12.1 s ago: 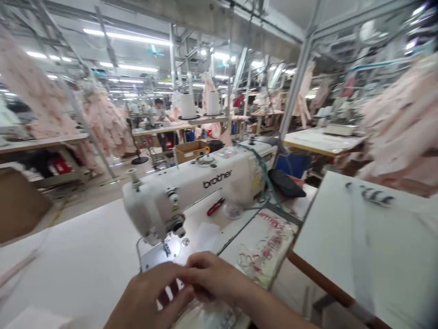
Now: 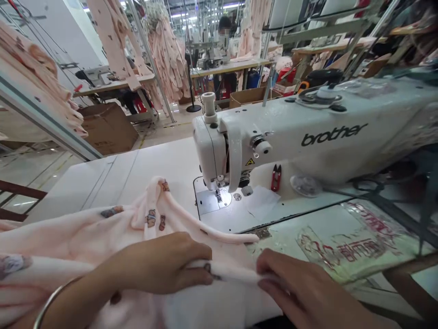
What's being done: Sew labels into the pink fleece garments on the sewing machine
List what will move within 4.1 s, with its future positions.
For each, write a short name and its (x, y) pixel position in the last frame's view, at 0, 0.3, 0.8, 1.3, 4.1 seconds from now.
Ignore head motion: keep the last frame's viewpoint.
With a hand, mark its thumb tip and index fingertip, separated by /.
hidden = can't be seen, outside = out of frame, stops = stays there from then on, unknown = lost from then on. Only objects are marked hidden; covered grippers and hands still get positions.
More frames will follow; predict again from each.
pink fleece garment with bear print: (116, 251) (122, 256) (121, 274) (128, 271) (129, 238)
left hand: (207, 276)/(201, 278) (208, 248)/(199, 253) (238, 245)/(226, 235) (239, 242)/(235, 248) (212, 195)/(211, 194)

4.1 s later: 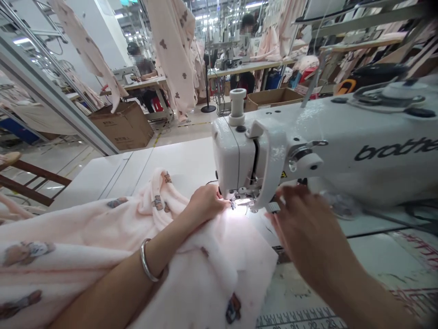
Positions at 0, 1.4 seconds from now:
pink fleece garment with bear print: (137, 242) (120, 231)
right hand: (267, 215)/(251, 209) (244, 240)/(227, 231)

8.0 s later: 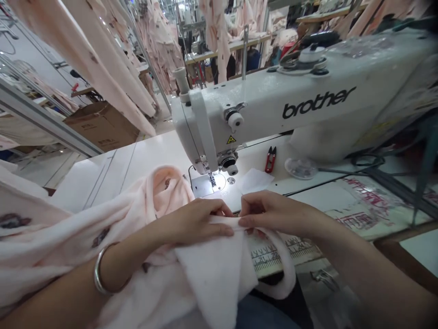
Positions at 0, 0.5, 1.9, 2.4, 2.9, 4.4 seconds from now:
pink fleece garment with bear print: (137, 247) (135, 231) (137, 217) (135, 220) (133, 223) (92, 242)
left hand: (234, 230)/(231, 221) (227, 221)/(224, 225) (207, 185)/(205, 189) unknown
right hand: (240, 222)/(248, 225) (240, 220)/(238, 224) (221, 178)/(224, 176) unknown

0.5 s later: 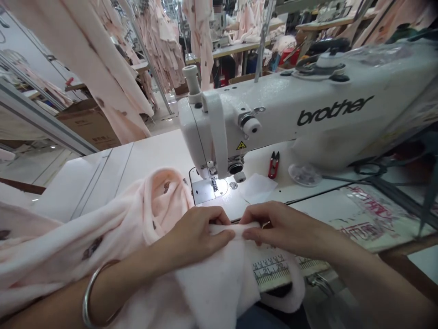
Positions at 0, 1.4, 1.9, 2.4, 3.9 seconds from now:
pink fleece garment with bear print: (133, 242) (135, 223) (132, 226) (130, 230) (83, 249)
left hand: (233, 230)/(229, 235) (209, 189)/(207, 193) unknown
right hand: (246, 230)/(244, 234) (225, 183)/(228, 181) unknown

